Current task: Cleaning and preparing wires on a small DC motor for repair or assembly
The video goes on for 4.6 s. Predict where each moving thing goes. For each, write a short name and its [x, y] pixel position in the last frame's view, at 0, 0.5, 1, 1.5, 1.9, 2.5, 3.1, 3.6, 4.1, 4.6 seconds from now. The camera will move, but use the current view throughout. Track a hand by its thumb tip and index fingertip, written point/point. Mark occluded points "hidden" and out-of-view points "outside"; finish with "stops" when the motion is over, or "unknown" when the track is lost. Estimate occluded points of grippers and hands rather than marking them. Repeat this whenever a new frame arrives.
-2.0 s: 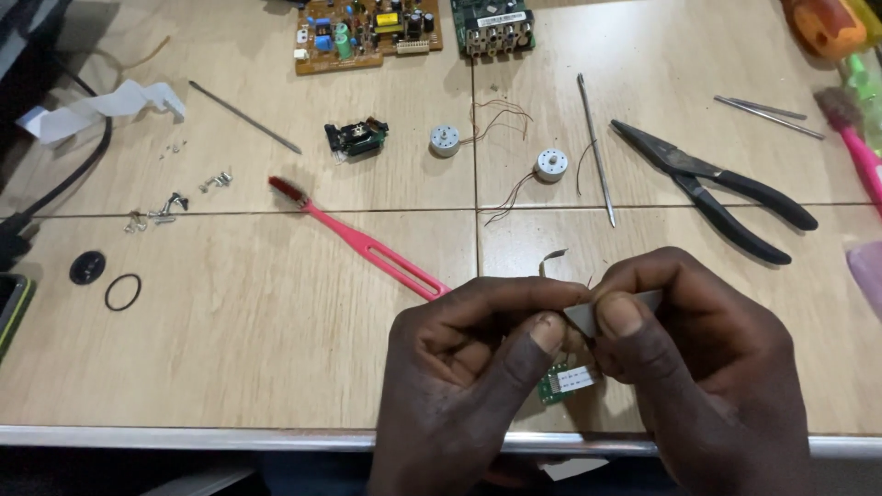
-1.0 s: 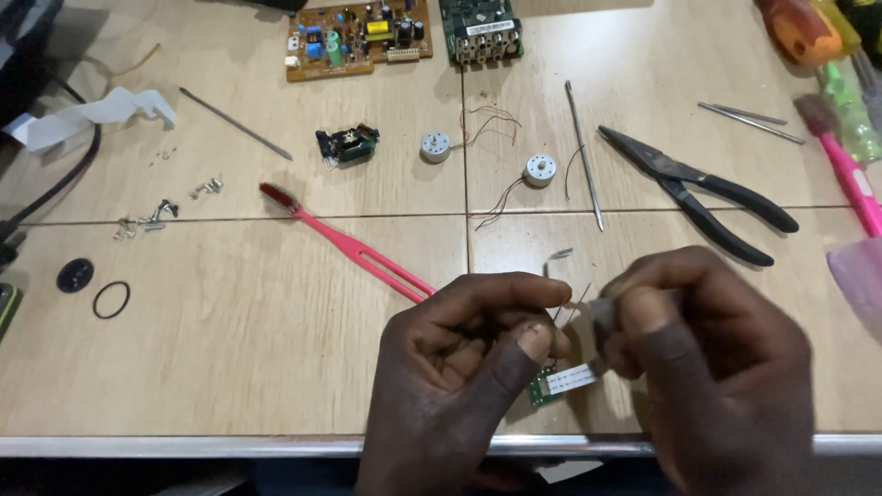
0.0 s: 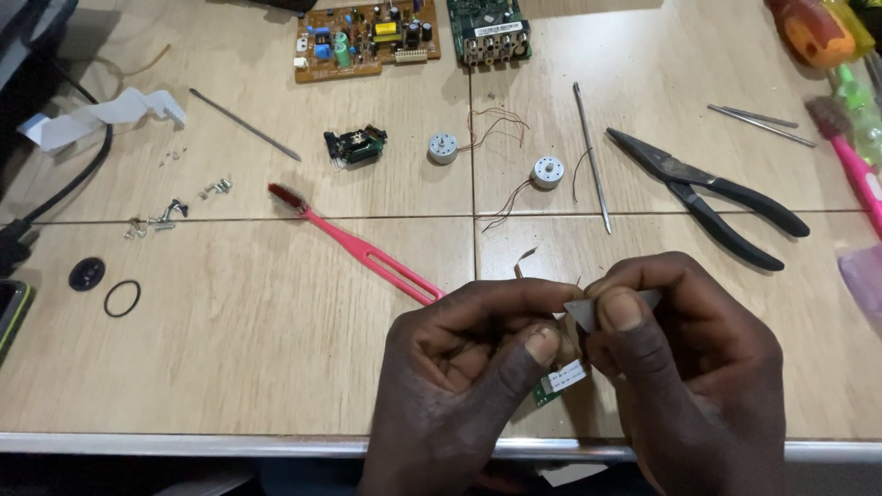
gray utility razor blade: [606, 310] [602, 314] [603, 308] [633, 307] [657, 299] hidden hidden hidden hidden hidden
small green circuit board with white ribbon cable and attached motor: [543, 387] [543, 388] [543, 388] [545, 389] [545, 392] [544, 400] [546, 410] [548, 408] [555, 396] [563, 394]
left hand: [556, 336]/[574, 298] [552, 336]/[573, 297] [550, 336]/[568, 298] [549, 337]/[568, 296] [539, 330]/[525, 306] [546, 341]/[515, 317] [552, 349]/[514, 325] [554, 351]/[505, 325] [571, 349]/[582, 320] [584, 345]/[594, 320]
right hand: [609, 296]/[596, 311] [608, 303]/[592, 315] [604, 297]/[589, 306] [650, 291]/[636, 303] [680, 292]/[659, 292] [656, 301]/[630, 277] [599, 310]/[603, 317] [681, 278]/[667, 315] [721, 298]/[706, 293] [720, 339]/[668, 258]

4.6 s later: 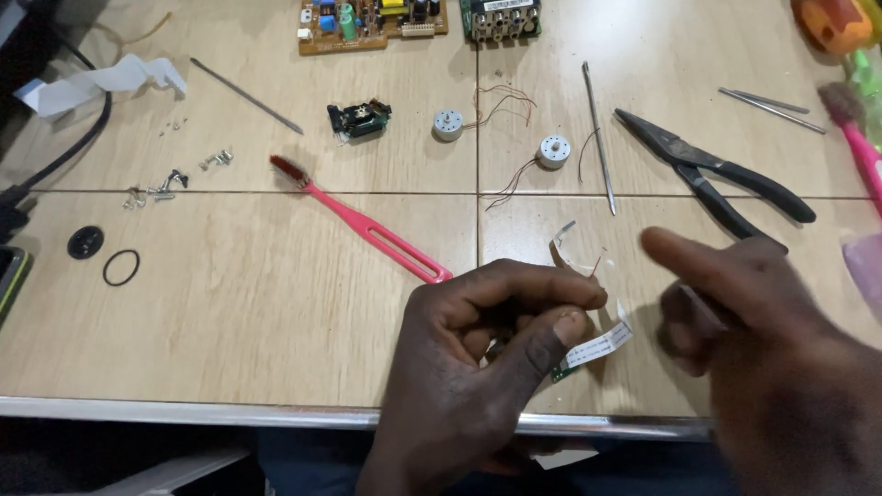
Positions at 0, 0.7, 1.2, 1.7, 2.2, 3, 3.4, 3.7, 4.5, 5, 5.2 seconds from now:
gray utility razor blade: hidden [634, 319] [623, 308] [621, 303] [665, 285] [624, 309] [615, 305] [615, 303] [616, 293] stops
small green circuit board with white ribbon cable and attached motor: [561, 368] [554, 364] [547, 360] [549, 362] [550, 372] [548, 353] [544, 356] [542, 354] stops
left hand: [584, 319]/[594, 295] [574, 313]/[588, 295] [570, 310]/[585, 287] [566, 311]/[577, 291] [563, 321]/[577, 298] [572, 305]/[577, 286] [572, 307]/[572, 292] [571, 301]/[579, 288] [556, 298]/[574, 280] [557, 301]/[581, 279] [555, 296]/[579, 274]
right hand: [719, 316]/[669, 237] [618, 315]/[620, 313] [610, 301]/[602, 299] [611, 293]/[599, 293] [658, 268]/[651, 270] [614, 294]/[603, 298] [607, 297]/[594, 296] [604, 294]/[592, 290] [602, 280]/[603, 278] stops

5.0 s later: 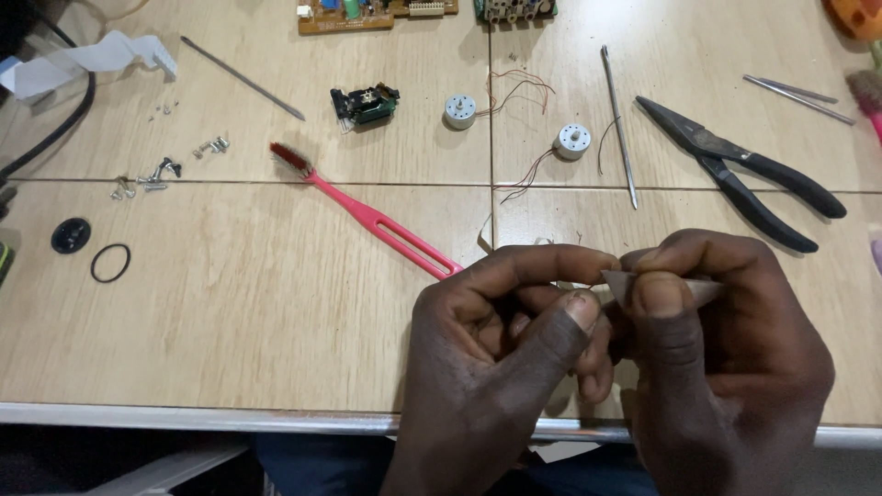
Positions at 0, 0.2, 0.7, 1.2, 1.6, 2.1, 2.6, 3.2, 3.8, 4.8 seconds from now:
gray utility razor blade: [661, 289] [660, 289] [662, 286] [666, 285] [789, 303] hidden hidden hidden hidden hidden
small green circuit board with white ribbon cable and attached motor: [573, 355] [572, 354] [574, 358] [576, 358] [582, 356] [584, 358] [587, 363] [587, 358] [600, 343] [608, 327]
left hand: [596, 302]/[620, 278] [595, 297]/[619, 273] [595, 300]/[628, 267] [598, 299]/[629, 266] [591, 299]/[583, 260] [605, 312]/[577, 268] [606, 315]/[542, 304] [600, 313]/[536, 301] [614, 312]/[573, 283] [596, 298]/[552, 278]
right hand: [646, 282]/[643, 275] [647, 283]/[642, 272] [648, 274]/[642, 273] [652, 277]/[644, 271] [788, 306]/[791, 247] [641, 272]/[627, 266] [781, 209]/[746, 227] [700, 234]/[693, 249] [705, 289]/[695, 288] [736, 263]/[727, 271]

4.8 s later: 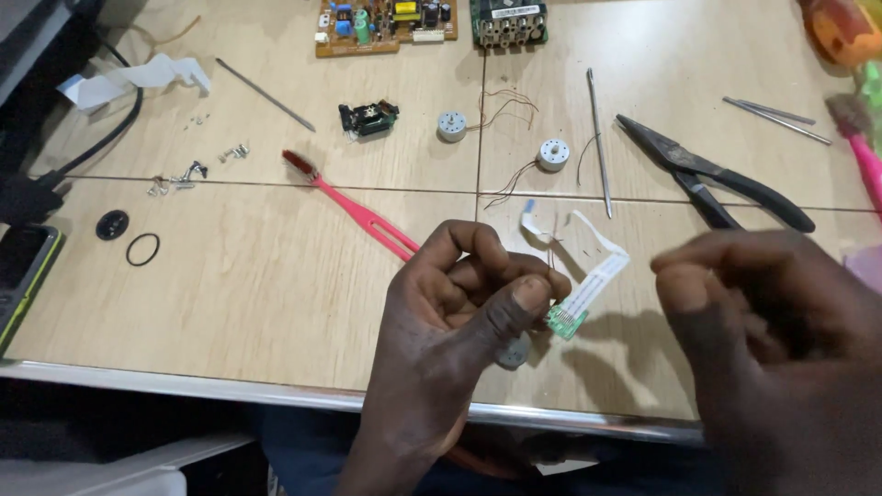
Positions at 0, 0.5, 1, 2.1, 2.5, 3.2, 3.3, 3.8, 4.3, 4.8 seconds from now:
small green circuit board with white ribbon cable and attached motor: [564, 321] [567, 300] [525, 314] [388, 228] stops
small silver DC motor with thin wires: [452, 125] [452, 125] [452, 125] [452, 125] [452, 125] [451, 110] [451, 108] [536, 324] [561, 351] [558, 349]
left hand: [537, 287]/[506, 271] [537, 288]/[500, 272] [503, 289]/[482, 286] [322, 231]/[310, 212] [278, 141]/[247, 134] [457, 128]/[445, 117] [458, 119]/[445, 112] [573, 344]/[542, 300] [579, 371]/[554, 331] [575, 309]/[562, 266]
right hand: [675, 264]/[672, 273] [584, 307]/[590, 305] [541, 330]/[553, 349] [561, 298]/[569, 311] [578, 296]/[579, 309] [596, 298]/[591, 302] [592, 298]/[589, 302] [617, 296]/[591, 292] [580, 316]/[580, 321] [581, 323]/[574, 324]

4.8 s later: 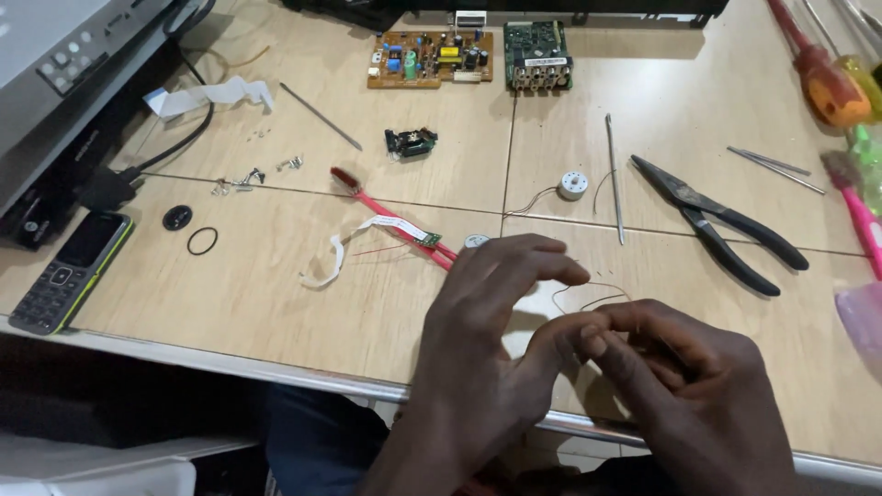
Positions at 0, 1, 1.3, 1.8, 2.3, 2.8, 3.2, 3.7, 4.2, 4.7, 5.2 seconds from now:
gray utility razor blade: hidden hidden hidden hidden [618, 283] [600, 272] [593, 272] [591, 268] [595, 269] [644, 265] [601, 280]
small silver DC motor with thin wires: [570, 357] [565, 352] [567, 361] [567, 365] [567, 360] [563, 353] [562, 348] [557, 346] [557, 344] [564, 352] [567, 354]
left hand: [590, 315]/[581, 277] [543, 233]/[574, 233] [545, 239]/[565, 220] [560, 253]/[574, 252] [566, 263]/[587, 250] [555, 262]/[581, 248] [550, 258]/[581, 246] [550, 265]/[578, 247] [550, 266]/[583, 248] [548, 267]/[569, 250] [561, 274]/[574, 265]
right hand: [592, 338]/[585, 339] [571, 326]/[566, 341] [571, 333]/[564, 352] [656, 290]/[627, 250] [598, 278]/[608, 282] [599, 266]/[594, 299] [595, 264]/[582, 291] [594, 263]/[580, 282] [597, 262]/[583, 280] [655, 257]/[644, 287] [605, 268]/[594, 299]

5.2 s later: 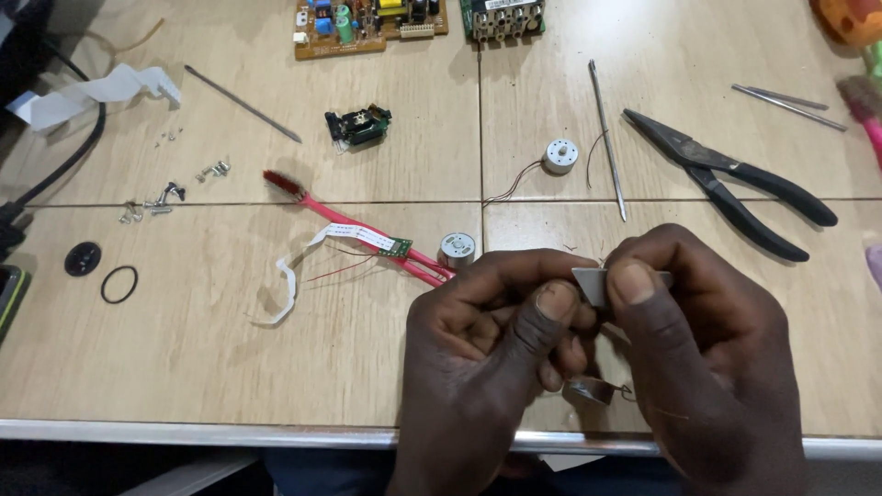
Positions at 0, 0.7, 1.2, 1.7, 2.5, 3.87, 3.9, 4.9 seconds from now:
gray utility razor blade: [617, 287] [614, 281] [663, 257] [619, 286] [634, 284] [616, 278] [617, 279] [632, 279]
small silver DC motor with thin wires: [588, 393] [578, 385] [573, 389] [580, 390] [566, 388] [560, 384] [559, 385] [566, 388]
left hand: [569, 289]/[581, 270] [554, 287]/[596, 259] [549, 289]/[592, 260] [558, 286]/[590, 269] [567, 291]/[576, 264] [560, 294]/[586, 256] [560, 294]/[587, 257] [569, 301]/[601, 258]
right hand: [623, 274]/[610, 309] [625, 268]/[616, 308] [683, 245]/[659, 282] [628, 272]/[622, 313] [648, 264]/[642, 309] [620, 263]/[619, 302] [621, 263]/[621, 303] [634, 263]/[629, 304]

